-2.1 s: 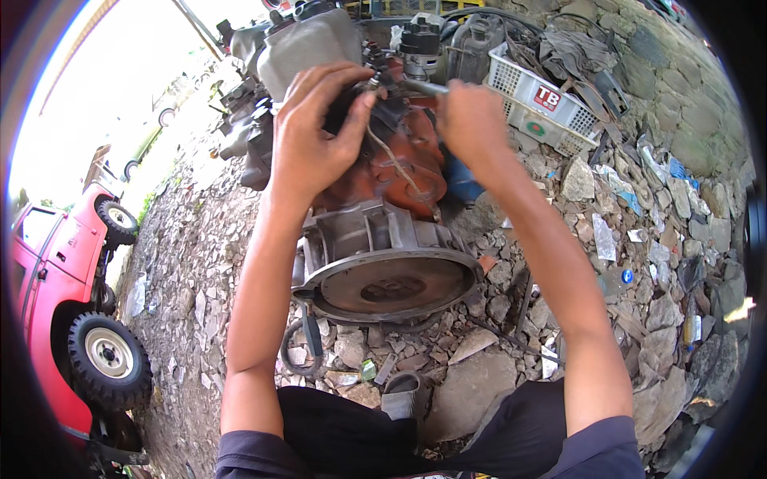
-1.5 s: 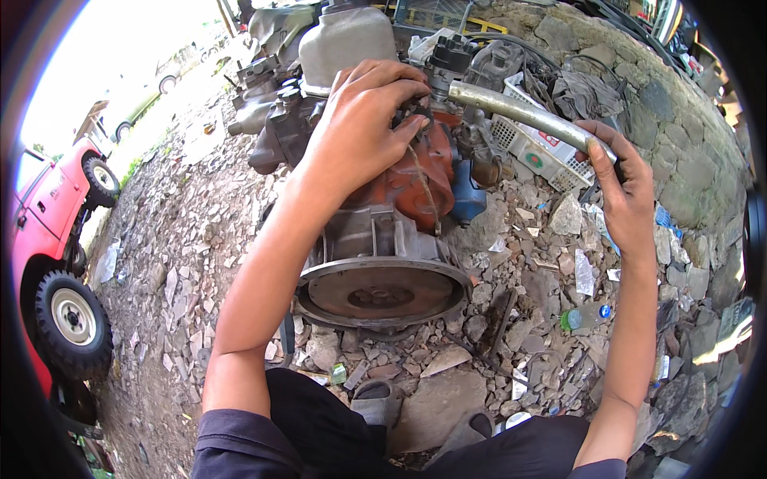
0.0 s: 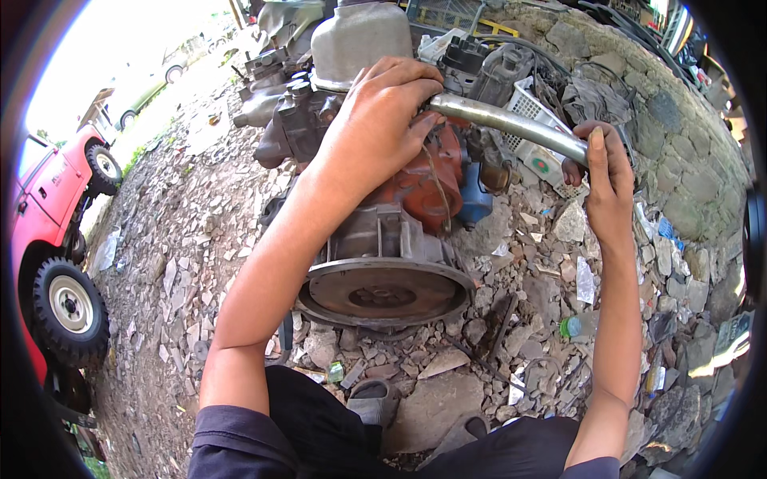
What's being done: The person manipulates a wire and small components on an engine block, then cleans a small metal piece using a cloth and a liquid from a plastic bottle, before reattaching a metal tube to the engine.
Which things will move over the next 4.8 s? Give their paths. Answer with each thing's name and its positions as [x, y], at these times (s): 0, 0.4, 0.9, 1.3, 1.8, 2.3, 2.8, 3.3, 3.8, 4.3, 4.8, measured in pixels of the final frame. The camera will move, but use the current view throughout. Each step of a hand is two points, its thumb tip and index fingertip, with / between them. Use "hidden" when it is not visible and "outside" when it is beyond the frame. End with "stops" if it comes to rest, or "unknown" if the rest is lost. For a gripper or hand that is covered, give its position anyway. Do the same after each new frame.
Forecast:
steel tubular socket wrench: [518, 123] [511, 129] [523, 121] [523, 120] [513, 123] [520, 121] [553, 119] [546, 118] [537, 115] [531, 118] [526, 121]
right hand: [590, 136]/[572, 133] [578, 140]/[566, 153] [583, 135]/[571, 135] [586, 127]/[574, 137] [574, 131]/[574, 138] [597, 115]/[576, 134] [633, 132]/[612, 133] [628, 129]/[605, 133] [625, 131]/[601, 131] [619, 130]/[596, 131] [610, 133]/[591, 133]

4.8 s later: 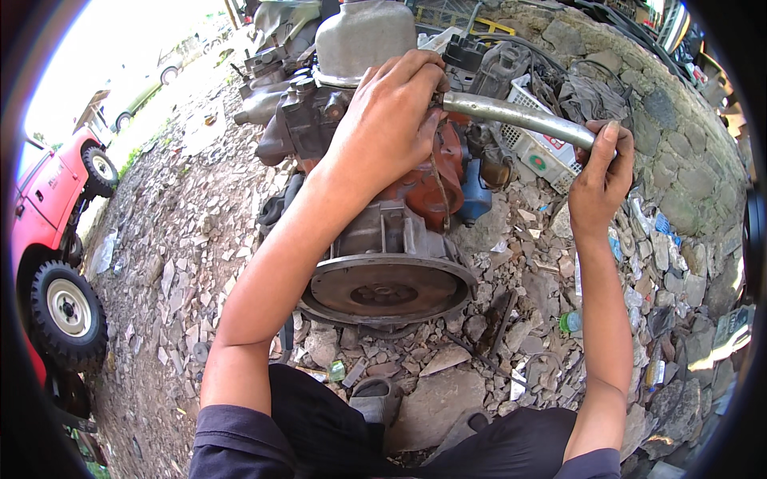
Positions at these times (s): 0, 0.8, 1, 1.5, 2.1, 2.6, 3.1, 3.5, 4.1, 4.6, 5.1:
steel tubular socket wrench: [526, 117] [519, 112] [525, 115] [546, 115] [541, 125] [535, 134] [543, 121] [546, 118] [544, 117] [542, 117] [537, 110]
right hand: [609, 128]/[590, 130] [594, 122]/[579, 126] [579, 123]/[572, 126] [601, 111]/[593, 133] [595, 115]/[585, 126] [588, 114]/[577, 131] [601, 117]/[583, 124] [607, 116]/[589, 122] unknown

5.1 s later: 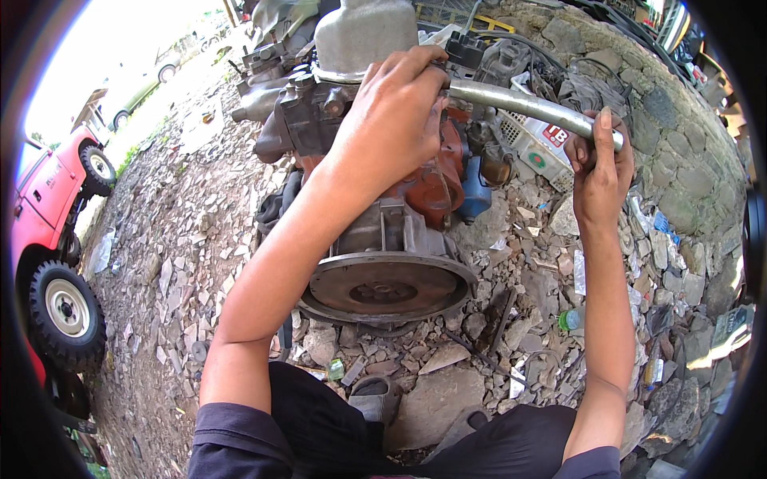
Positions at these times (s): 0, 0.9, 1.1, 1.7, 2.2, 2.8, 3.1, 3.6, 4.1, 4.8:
steel tubular socket wrench: [539, 108] [545, 107] [546, 106] [541, 109] [543, 108] [544, 107] [543, 108] [540, 111] [524, 109] [522, 111]
left hand: [436, 101]/[444, 80] [441, 103]/[440, 81] [444, 98]/[442, 77] [441, 104]/[442, 77] [441, 103]/[441, 76] [436, 102]/[443, 73] [438, 99]/[442, 70] [428, 88]/[445, 69] [411, 86]/[439, 66] [438, 108]/[445, 77]
right hand: [606, 114]/[585, 117] [605, 116]/[588, 113] [606, 116]/[590, 115] [602, 116]/[586, 115] [603, 115]/[587, 114] [604, 116]/[587, 115] [606, 115]/[588, 116] [603, 116]/[586, 117] [583, 125]/[574, 119] [569, 122]/[566, 123]

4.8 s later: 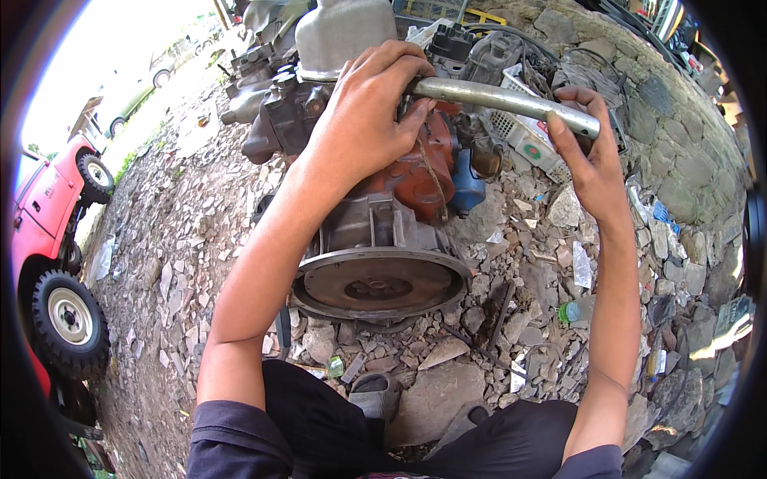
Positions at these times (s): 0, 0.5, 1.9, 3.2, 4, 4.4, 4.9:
steel tubular socket wrench: [509, 101] [562, 89] [510, 106] [517, 100] [512, 98] [504, 102] [512, 101]
left hand: [422, 101]/[427, 70] [427, 90]/[424, 70] [424, 97]/[426, 66] [420, 98]/[424, 71] [393, 76]/[422, 56] [420, 95]/[427, 66] [422, 98]/[423, 69]
right hand: [557, 110]/[556, 111] [625, 105]/[609, 106] [553, 125]/[549, 114] [587, 94]/[571, 113] [567, 110]/[566, 101] [569, 108]/[556, 116] [578, 106]/[562, 126]

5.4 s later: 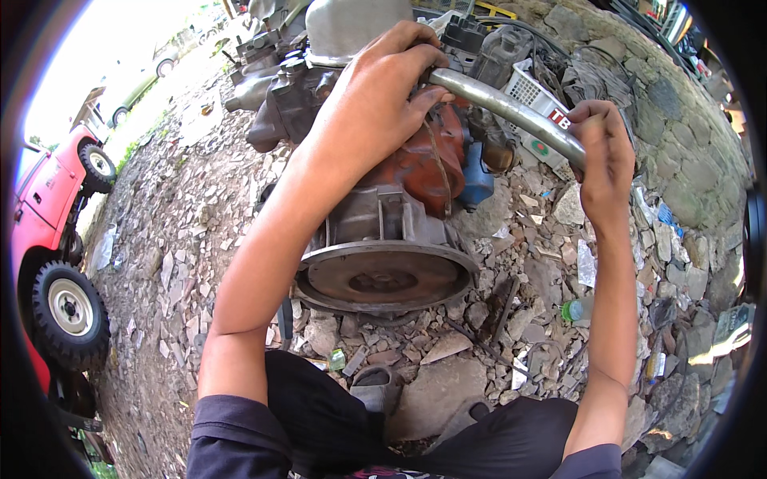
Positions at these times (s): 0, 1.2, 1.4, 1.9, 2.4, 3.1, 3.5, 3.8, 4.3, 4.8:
steel tubular socket wrench: [515, 111] [541, 80] [538, 81] [533, 100] [525, 103] [515, 94] [506, 106] [558, 84] [526, 91] [560, 74]
left hand: [444, 92]/[442, 59] [432, 76]/[437, 62] [431, 75]/[437, 61] [435, 79]/[441, 56] [432, 77]/[443, 61] [423, 95]/[449, 57] [426, 94]/[445, 61] [435, 86]/[440, 63] stops
right hand: [566, 120]/[567, 119] [588, 110]/[583, 105] [586, 109]/[581, 104] [582, 115]/[575, 110] [568, 117]/[563, 107] [556, 116]/[555, 94] [548, 118]/[551, 130] [592, 92]/[574, 123] [546, 113]/[546, 128] [566, 88]/[540, 105]

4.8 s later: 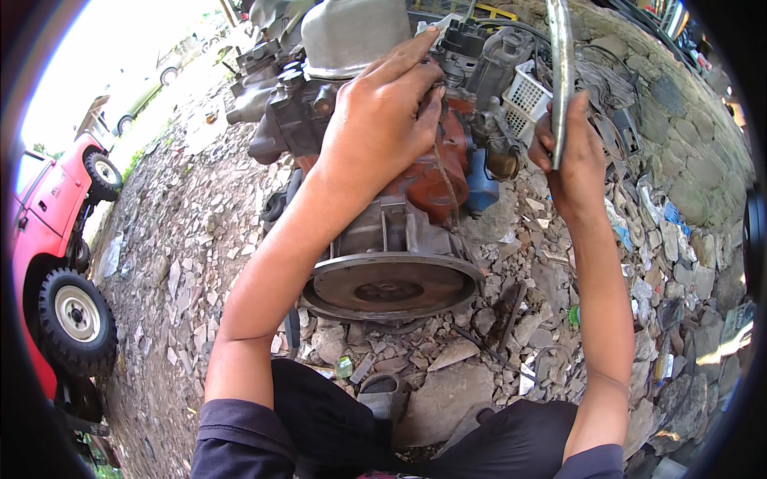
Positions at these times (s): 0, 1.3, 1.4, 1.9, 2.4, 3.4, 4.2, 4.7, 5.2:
steel tubular socket wrench: [562, 78] [494, 96] [486, 100] [487, 193] [487, 175] [509, 101] [497, 103] [529, 122] [478, 194]
thin bent metal oil tube: [443, 172] [436, 136] [438, 138] [435, 139] [437, 141] [450, 168] [450, 168] [450, 168] [444, 175]
left hand: [435, 89]/[437, 72] [383, 29]/outside [388, 28]/outside [392, 28]/outside [388, 29]/outside [433, 112]/[430, 58] [425, 137]/[425, 81] [434, 153]/[447, 80] [430, 169]/[445, 159]
right hand: [568, 93]/[543, 111] [428, 107]/[441, 94] [429, 125]/[441, 117] [432, 175]/[433, 167] [436, 176]/[442, 177] [526, 120]/[528, 90] [502, 110]/[516, 90] [504, 145]/[517, 159] [461, 205]/[457, 205]

